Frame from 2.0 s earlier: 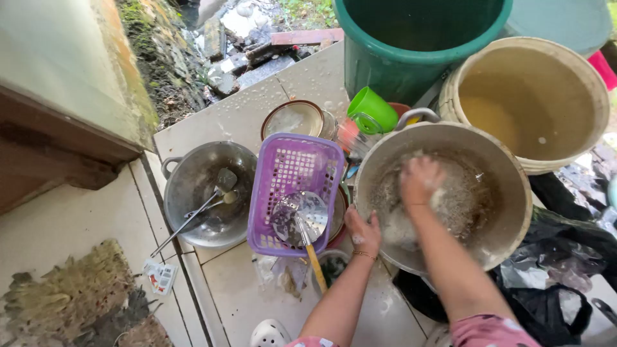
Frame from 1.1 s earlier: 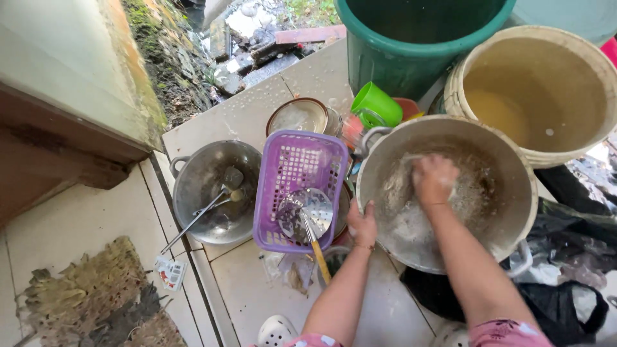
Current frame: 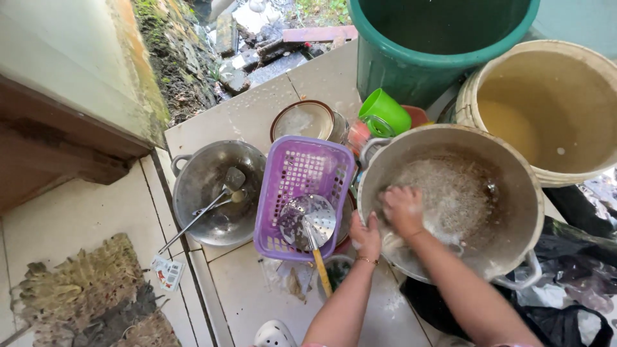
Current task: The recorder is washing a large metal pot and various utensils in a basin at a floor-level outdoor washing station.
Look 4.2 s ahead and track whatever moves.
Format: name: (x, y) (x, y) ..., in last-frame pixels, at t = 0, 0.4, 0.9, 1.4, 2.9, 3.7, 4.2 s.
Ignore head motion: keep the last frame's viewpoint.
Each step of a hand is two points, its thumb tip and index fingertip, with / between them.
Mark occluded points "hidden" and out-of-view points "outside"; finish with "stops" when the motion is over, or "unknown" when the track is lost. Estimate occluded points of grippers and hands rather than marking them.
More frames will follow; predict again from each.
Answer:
dark scouring pad: (385, 198) (385, 201) (386, 204) hidden hidden hidden (399, 168)
right hand: (393, 193)/(393, 192) (401, 199)/(401, 195) (388, 205)/(389, 197) (413, 170)/(416, 173) (403, 179)/(405, 173) (409, 167)/(410, 170) (398, 177)/(401, 179)

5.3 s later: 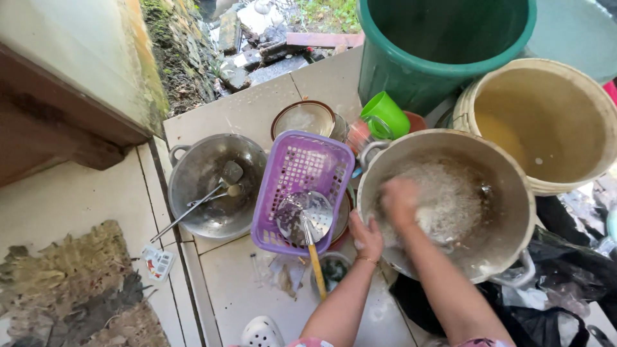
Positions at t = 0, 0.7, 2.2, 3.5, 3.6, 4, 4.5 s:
left hand: (374, 217)/(360, 206) (363, 190)/(358, 185) (369, 217)/(355, 205) (370, 215)/(358, 213) stops
right hand: (391, 189)/(390, 186) (394, 208)/(399, 200) (396, 187)/(400, 191) (407, 182)/(406, 182) (405, 190)/(403, 188) (419, 167)/(419, 170) (407, 183)/(405, 181)

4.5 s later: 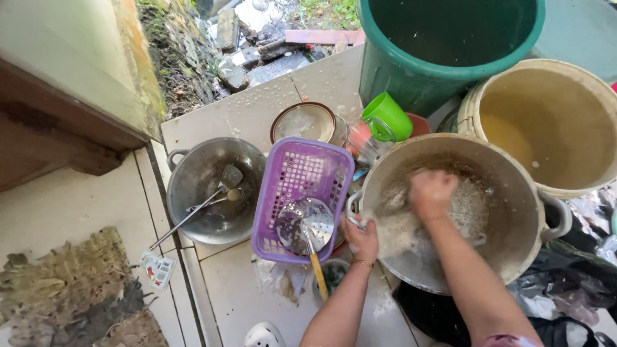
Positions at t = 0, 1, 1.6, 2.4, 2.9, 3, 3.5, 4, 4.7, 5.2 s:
dark scouring pad: hidden hidden (388, 188) (392, 199) (395, 206) (445, 174) hidden hidden hidden hidden
left hand: (371, 221)/(358, 219) (372, 218)/(359, 216) (371, 218)/(357, 215) (370, 222)/(357, 220) (373, 221)/(360, 220) (374, 223)/(359, 219) (353, 221)/(361, 221) (377, 222)/(367, 233) (374, 231)/(372, 234) (375, 229)/(371, 235)
right hand: (409, 188)/(407, 186) (412, 179)/(412, 179) (404, 180)/(408, 183) (403, 175)/(405, 179) (399, 211)/(398, 206) (434, 181)/(435, 181) (435, 174)/(440, 174) (423, 183)/(432, 179) (396, 198)/(396, 196) (406, 206)/(404, 202)

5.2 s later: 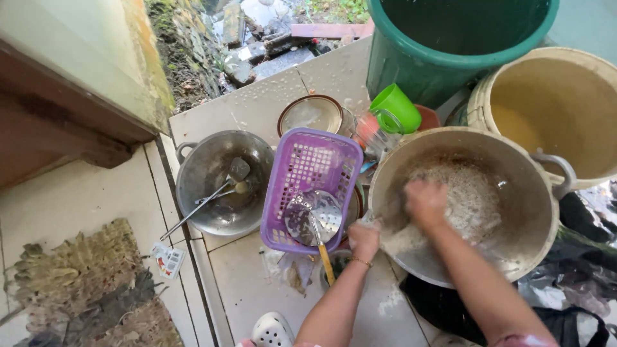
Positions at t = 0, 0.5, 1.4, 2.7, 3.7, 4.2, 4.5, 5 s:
right hand: (411, 196)/(409, 192) (395, 190)/(396, 189) (421, 166)/(423, 167) (408, 182)/(406, 180) (409, 164)/(412, 167) (414, 170)/(417, 170) (413, 176)/(410, 175) (440, 168)/(439, 168)

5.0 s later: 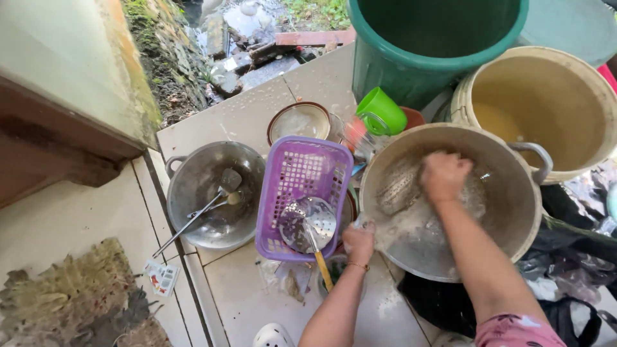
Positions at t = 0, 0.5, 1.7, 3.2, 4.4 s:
large two-handled metal pot: (450, 202) (450, 203) (440, 195) stops
dark scouring pad: hidden (447, 164) (432, 178) (378, 179) hidden
left hand: (374, 222)/(368, 229) (372, 221)/(370, 232) (373, 211)/(359, 205) (370, 214)/(360, 211) (371, 214)/(362, 212)
right hand: (429, 166)/(428, 166) (446, 165)/(445, 165) (426, 184)/(433, 167) (374, 178)/(374, 176) (403, 167)/(406, 169)

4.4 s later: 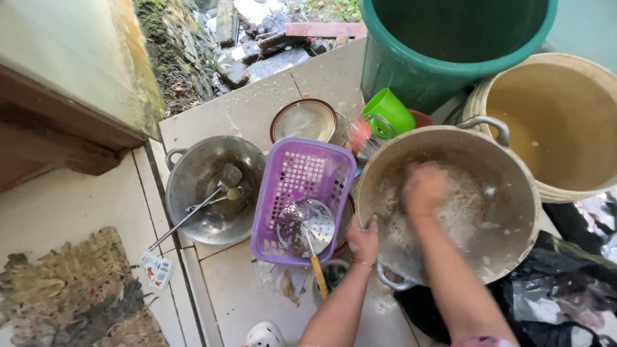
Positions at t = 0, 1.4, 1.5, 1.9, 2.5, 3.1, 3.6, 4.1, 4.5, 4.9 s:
right hand: (411, 171)/(413, 173) (417, 180)/(406, 167) (423, 175)/(418, 159) (407, 185)/(402, 167) (416, 171)/(405, 156) (408, 180)/(400, 163) (405, 182)/(397, 166) (387, 197)/(378, 182) (395, 169)/(397, 173) (393, 168)/(395, 171)

